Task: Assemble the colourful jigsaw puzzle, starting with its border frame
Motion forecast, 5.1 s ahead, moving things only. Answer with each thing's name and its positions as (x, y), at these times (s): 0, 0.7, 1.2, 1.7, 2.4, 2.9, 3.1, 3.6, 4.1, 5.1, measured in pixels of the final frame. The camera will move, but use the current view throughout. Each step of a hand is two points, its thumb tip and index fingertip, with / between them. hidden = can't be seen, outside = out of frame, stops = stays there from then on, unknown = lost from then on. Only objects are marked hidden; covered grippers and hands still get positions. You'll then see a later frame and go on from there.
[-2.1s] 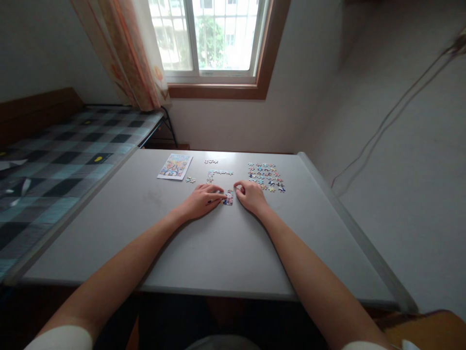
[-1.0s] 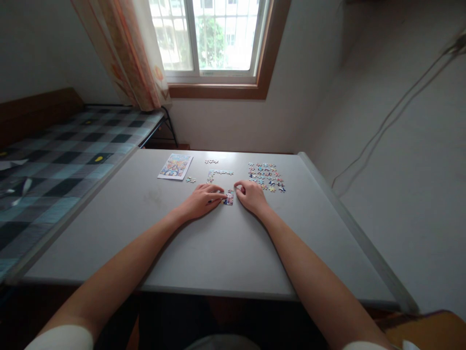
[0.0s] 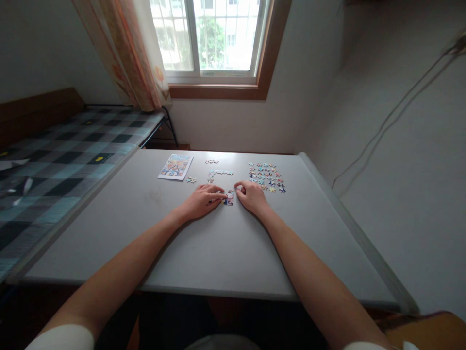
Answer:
small jigsaw piece: (207, 162) (207, 162) (207, 162) (208, 162) (207, 159) (231, 176) (232, 181) (231, 186) (231, 189) (232, 190)
left hand: (222, 200)/(228, 200) (222, 200)/(229, 200) (218, 190)/(217, 193) (197, 175)/(194, 186) (204, 178)/(199, 190) (225, 200)/(230, 200) (225, 201)/(229, 203) (225, 205)/(234, 202) stops
right hand: (238, 190)/(235, 188) (238, 190)/(234, 188) (231, 170)/(229, 171) (207, 162)/(209, 158) (206, 161)/(205, 156) (231, 176)/(234, 175) (233, 182)/(235, 180) (234, 186)/(232, 186) stops

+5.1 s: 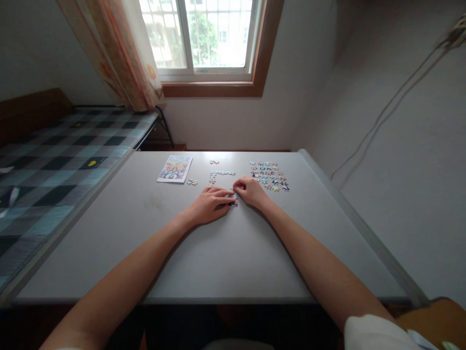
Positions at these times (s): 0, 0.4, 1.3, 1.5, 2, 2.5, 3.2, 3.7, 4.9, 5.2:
left hand: (230, 207)/(239, 203) (230, 207)/(239, 203) (227, 202)/(233, 196) stops
right hand: (236, 188)/(233, 190) (244, 180)/(236, 177) (238, 187)/(233, 186) (238, 187)/(233, 186) (237, 188)/(232, 186) (237, 188)/(232, 186) (238, 186)/(232, 186) (237, 187)/(232, 185) (217, 162)/(216, 157) (218, 164)/(218, 164)

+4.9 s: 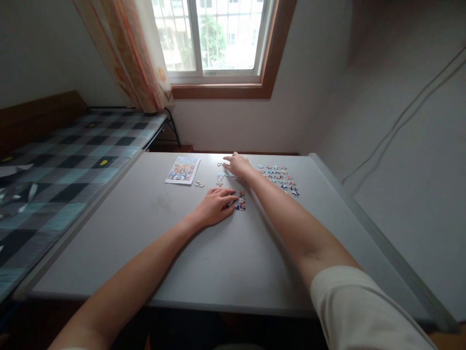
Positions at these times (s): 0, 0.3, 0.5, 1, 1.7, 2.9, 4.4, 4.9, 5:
small jigsaw piece: (225, 165) (226, 165) (229, 168) (241, 180) (242, 187) stops
right hand: (224, 165)/(224, 160) (225, 166)/(225, 166) (229, 168)/(229, 166) (241, 181)/(240, 179) (244, 186)/(239, 186) (243, 186)/(239, 184) (246, 186)/(239, 186) stops

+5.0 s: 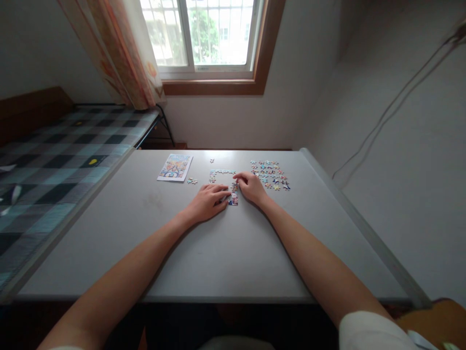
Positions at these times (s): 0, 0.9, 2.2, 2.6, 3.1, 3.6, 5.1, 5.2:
small jigsaw piece: (212, 160) (212, 160) (218, 161) (217, 163) (220, 159) (238, 172) (227, 191) (227, 190)
left hand: (227, 201)/(233, 196) (227, 201)/(233, 195) (227, 201)/(233, 195) (227, 201)/(233, 196) (227, 201)/(233, 196) (226, 201)/(230, 197) (224, 194)/(225, 189) (224, 195)/(225, 190)
right hand: (240, 179)/(232, 180) (239, 178)/(232, 177) (219, 162)/(218, 161) (217, 162)/(217, 160) (221, 160)/(218, 154) (238, 171)/(237, 168) (232, 189)/(230, 189) (231, 190)/(229, 190)

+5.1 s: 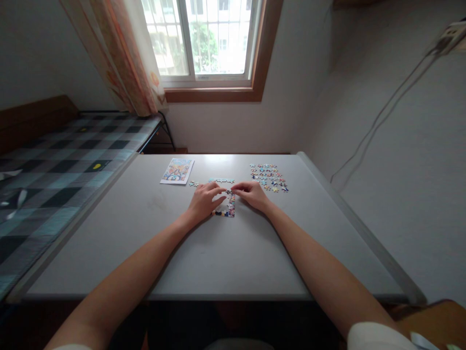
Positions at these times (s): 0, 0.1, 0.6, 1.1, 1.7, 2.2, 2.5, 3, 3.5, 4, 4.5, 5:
left hand: (225, 196)/(226, 191) (225, 197)/(226, 192) (224, 195)/(225, 193) (223, 194)/(224, 193) (223, 194)/(223, 192) (223, 195)/(224, 192) (223, 195)/(224, 193) (224, 195)/(225, 192) (231, 206)/(233, 197) (233, 212)/(236, 205) stops

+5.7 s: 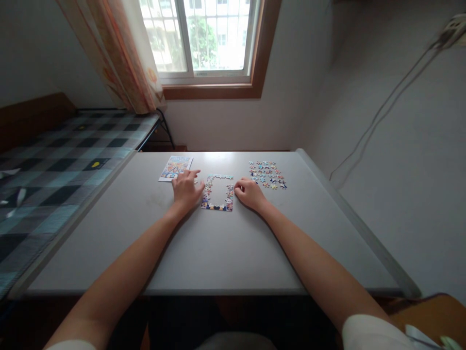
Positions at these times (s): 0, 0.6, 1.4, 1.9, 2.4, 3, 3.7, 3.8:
small pale jigsaw piece: (194, 182) (193, 182) (195, 182) (196, 183) (197, 183) (207, 180) (233, 181) (233, 181)
left hand: (202, 181)/(200, 172) (196, 182)/(194, 181) (198, 183)/(199, 180) (198, 183)/(195, 183) (201, 183)/(194, 184) (206, 180)/(205, 181) (228, 202)/(230, 192) (229, 204)/(231, 195)
right hand: (237, 189)/(235, 193) (237, 189)/(234, 193) (237, 189)/(234, 193) (237, 189)/(234, 193) (237, 189)/(234, 193) (236, 186)/(231, 187) (234, 182)/(233, 182) (234, 183)/(233, 182)

